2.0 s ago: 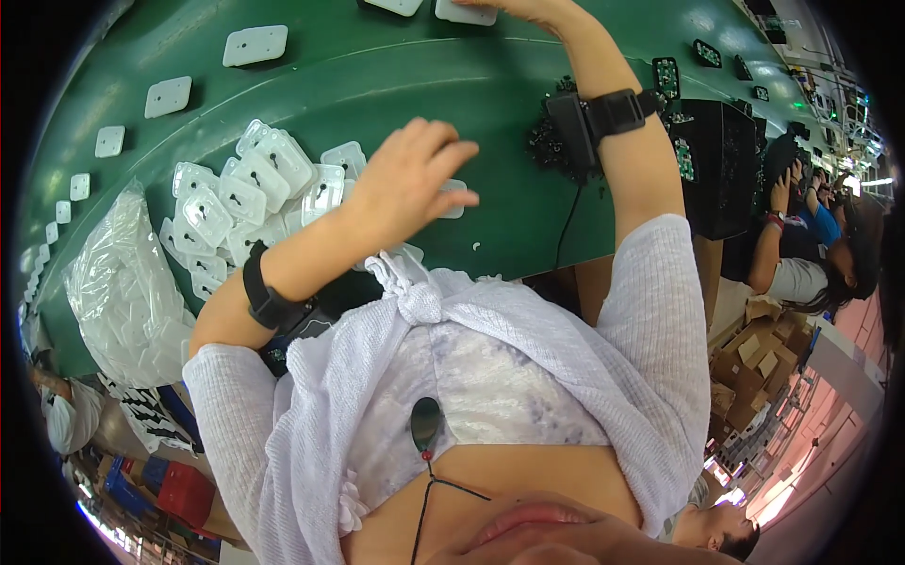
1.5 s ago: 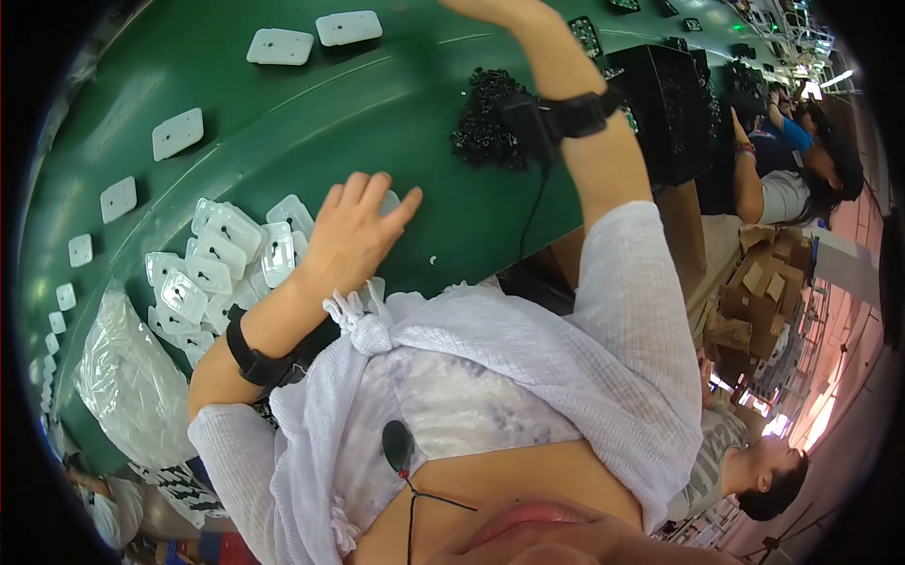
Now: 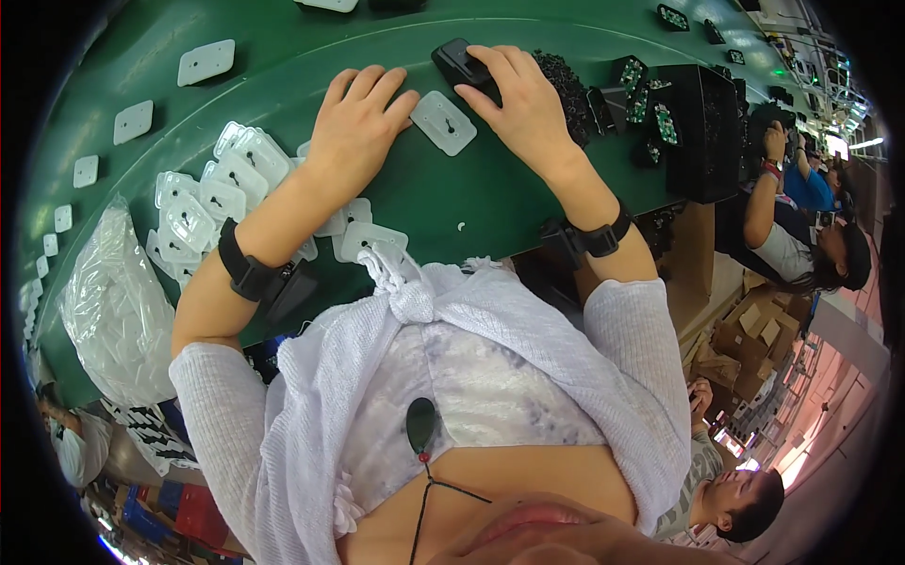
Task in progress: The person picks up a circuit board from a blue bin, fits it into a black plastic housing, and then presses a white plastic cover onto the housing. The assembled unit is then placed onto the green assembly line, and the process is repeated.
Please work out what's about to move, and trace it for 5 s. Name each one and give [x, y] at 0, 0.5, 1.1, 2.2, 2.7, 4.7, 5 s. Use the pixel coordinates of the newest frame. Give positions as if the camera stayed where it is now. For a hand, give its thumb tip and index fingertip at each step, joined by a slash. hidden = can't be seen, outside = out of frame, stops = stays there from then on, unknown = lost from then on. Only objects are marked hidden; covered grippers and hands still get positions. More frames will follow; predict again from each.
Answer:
white plastic cover: [443, 123] [443, 112] hidden [457, 73] [465, 0] outside hidden
black housing with circuit board: [462, 64] [481, 83] [450, 110] [436, 50] outside hidden hidden
white plastic cover: hidden hidden hidden hidden hidden [431, 87] [413, 93]
black housing with circuit board: hidden hidden hidden hidden hidden [485, 54] [446, 70]
left hand: [398, 119]/[411, 92] [416, 118]/[449, 77] [378, 131]/[433, 95] [445, 91]/[434, 88] [348, 100]/[327, 99] [415, 110]/[427, 63] [379, 108]/[393, 62]
right hand: [468, 87]/[473, 50] [500, 105]/[505, 69] [470, 129]/[456, 98] [456, 71]/[461, 29] outside [489, 65]/[502, 32] [461, 85]/[461, 50]

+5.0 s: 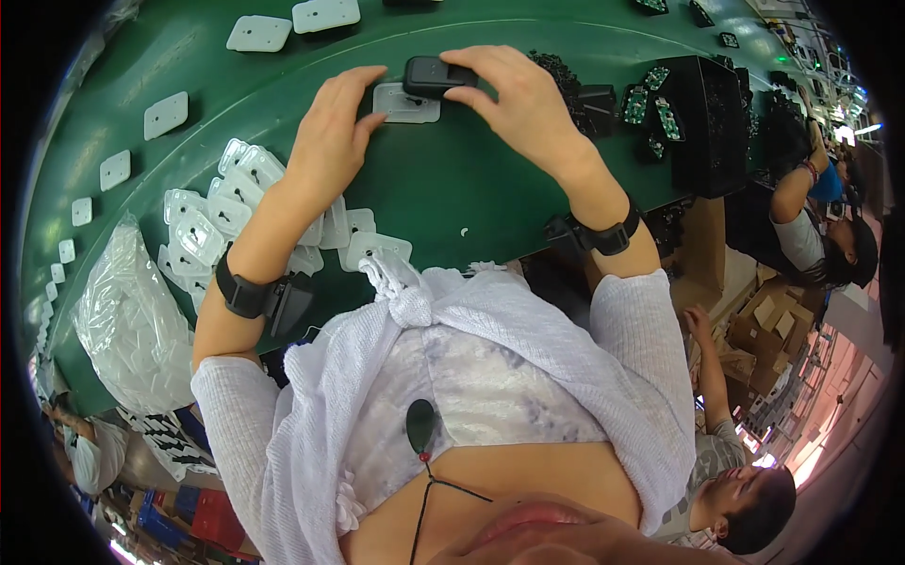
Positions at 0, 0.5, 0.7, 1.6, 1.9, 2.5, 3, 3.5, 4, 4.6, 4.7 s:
white plastic cover: [406, 102] [387, 122] hidden hidden hidden hidden hidden [375, 113] [375, 113] hidden hidden
black housing with circuit board: [438, 76] [396, 104] [391, 105] [388, 102] [380, 106] [374, 109] [381, 105] [406, 77] [418, 108] [371, 105] [371, 106]
left hand: [375, 118]/[385, 72] [337, 128]/[386, 84] [330, 131]/[378, 87] [328, 154]/[362, 102] [321, 147]/[361, 91] [313, 145]/[357, 91] [326, 148]/[358, 92] [333, 119]/[338, 68] [414, 117]/[407, 76] [318, 121]/[357, 75] [315, 125]/[356, 81]
right hand: [454, 91]/[452, 56] [415, 118]/[405, 81] [409, 121]/[398, 87] [410, 118]/[399, 86] [406, 121]/[393, 88] [395, 128]/[379, 96] [395, 125]/[377, 96] [421, 84]/[411, 58] [465, 93]/[417, 90] [387, 116]/[381, 84] [387, 114]/[380, 84]

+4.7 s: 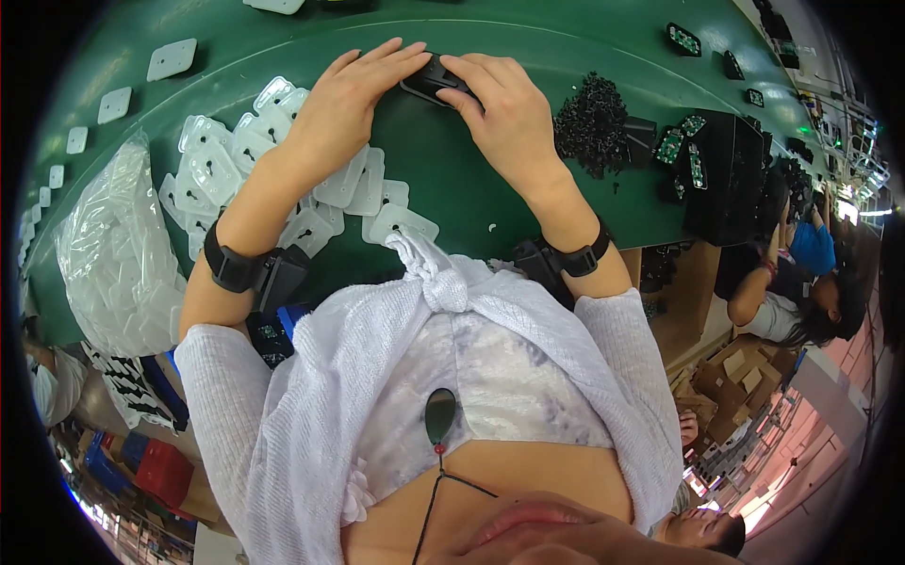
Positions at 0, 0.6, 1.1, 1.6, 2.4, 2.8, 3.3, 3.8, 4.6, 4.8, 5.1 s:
white plastic cover: hidden hidden [465, 64] [476, 84] [475, 82] [495, 11] outside outside stops
black housing with circuit board: [433, 81] [432, 81] [458, 47] [457, 56] hidden hidden hidden hidden hidden hidden hidden
white plastic cover: hidden hidden hidden hidden hidden hidden hidden hidden [448, 114] [435, 93] [435, 93]
black housing with circuit board: hidden hidden hidden hidden hidden hidden hidden hidden [633, 120] [556, 129] [493, 118]
left hand: [369, 84]/[424, 52] [357, 103]/[421, 62] [434, 78]/[426, 47] [463, 91]/[449, 68] [465, 92]/[452, 67] [426, 90]/[414, 52] [282, 130]/[256, 98] [271, 173]/[270, 97] [444, 145]/[480, 93] [524, 135]/[539, 83] [496, 121]/[506, 74]
right hand: [447, 93]/[449, 62] [444, 100]/[443, 68] [475, 55]/[468, 30] [484, 78]/[477, 45] [475, 74]/[478, 37] [500, 9]/outside outside [664, 82]/[673, 64] [647, 122]/[646, 96] [590, 134]/[574, 89] [529, 127]/[522, 83]

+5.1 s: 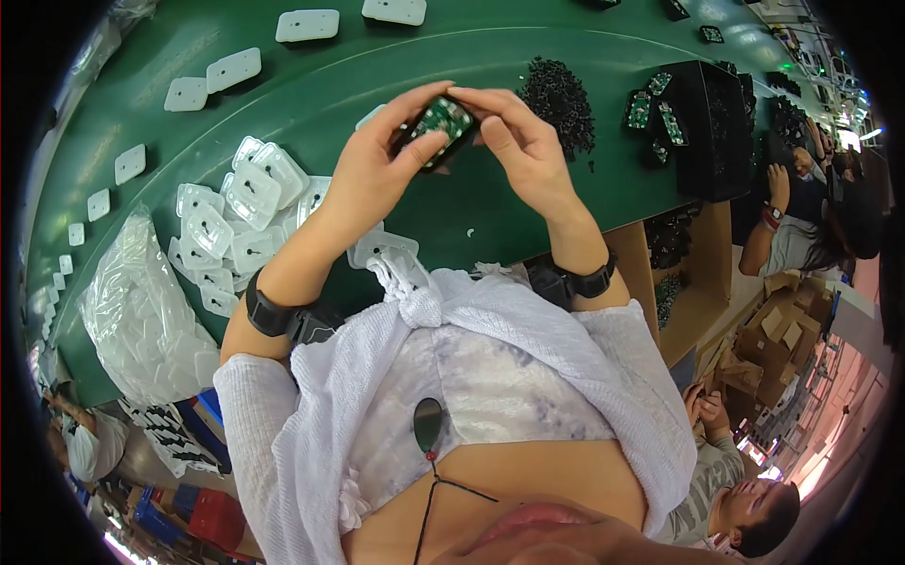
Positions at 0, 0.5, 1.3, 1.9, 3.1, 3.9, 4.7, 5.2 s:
white plastic cover: [372, 120] [383, 128] [397, 139] [438, 106] hidden [441, 106] [431, 14] [400, 13]
black housing with circuit board: [440, 130] [446, 139] [477, 103] [476, 95] [450, 108] [428, 80] outside hidden
left hand: [442, 132]/[445, 85] [426, 143]/[431, 112] [389, 145]/[391, 100] [409, 118]/[430, 83] [408, 120]/[423, 78] [426, 114]/[420, 111] [272, 184]/[234, 186] [274, 181]/[239, 156]
right hand: [474, 129]/[461, 89] [456, 144]/[454, 110] [504, 108]/[485, 85] [499, 113]/[500, 78] [457, 105]/[453, 75] [444, 101]/[448, 68] [427, 8]/outside outside

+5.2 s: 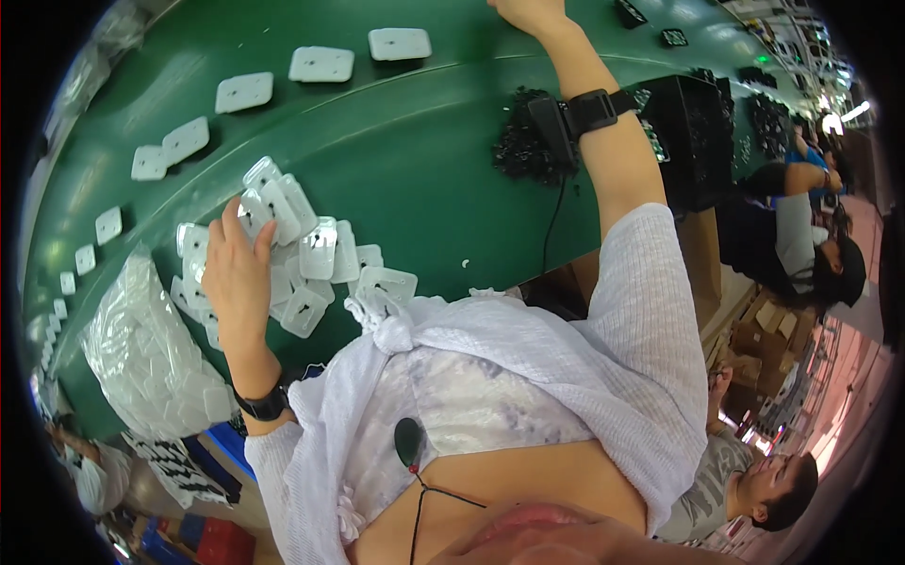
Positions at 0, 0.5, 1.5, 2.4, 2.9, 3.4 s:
white plastic cover: [250, 213] [234, 220] [372, 182] [384, 155] [394, 158] [431, 45]
black housing with circuit board: hidden [532, 8] [388, 154] [383, 132] [392, 115] [453, 21]
left hand: [271, 221]/[235, 198] [252, 240]/[223, 198] [339, 179]/[364, 129] [378, 159]/[363, 135] [398, 164]/[394, 158] [336, 194]/[317, 175]
right hand: [481, 2]/outside [524, 19]/outside [404, 165]/[392, 133] [400, 123]/[386, 101] [401, 146]/[397, 104] [439, 30]/[428, 15]

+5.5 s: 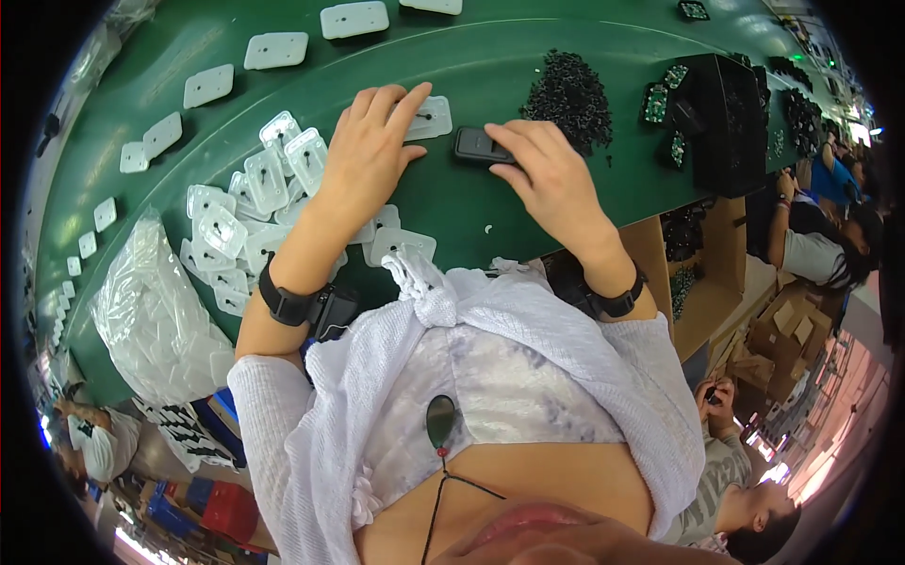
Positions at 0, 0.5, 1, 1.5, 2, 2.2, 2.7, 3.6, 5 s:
white plastic cover: [426, 117] [431, 113] [436, 109] [442, 104] [488, 17] [472, 9] outside stops
black housing with circuit board: [485, 145] [420, 118] [428, 111] [419, 84] outside hidden hidden hidden hidden
white plastic cover: hidden hidden hidden hidden hidden [265, 180] [255, 186] [394, 113] [384, 111]
black housing with circuit board: hidden hidden hidden hidden hidden hidden hidden [665, 72] [438, 140]
left hand: [408, 141]/[421, 82] [361, 154]/[398, 102] [397, 145]/[402, 93] [428, 122]/[423, 118] [290, 166]/[258, 140] [282, 194]/[249, 162] [263, 210]/[243, 164] [369, 137]/[389, 91] [429, 157]/[426, 122]
right hand: [495, 168]/[486, 127] [440, 131]/[416, 99] [437, 115]/[420, 78] [441, 105]/[433, 66] [486, 9]/outside [468, 5]/outside outside [662, 57]/[680, 56] [464, 142]/[454, 110]

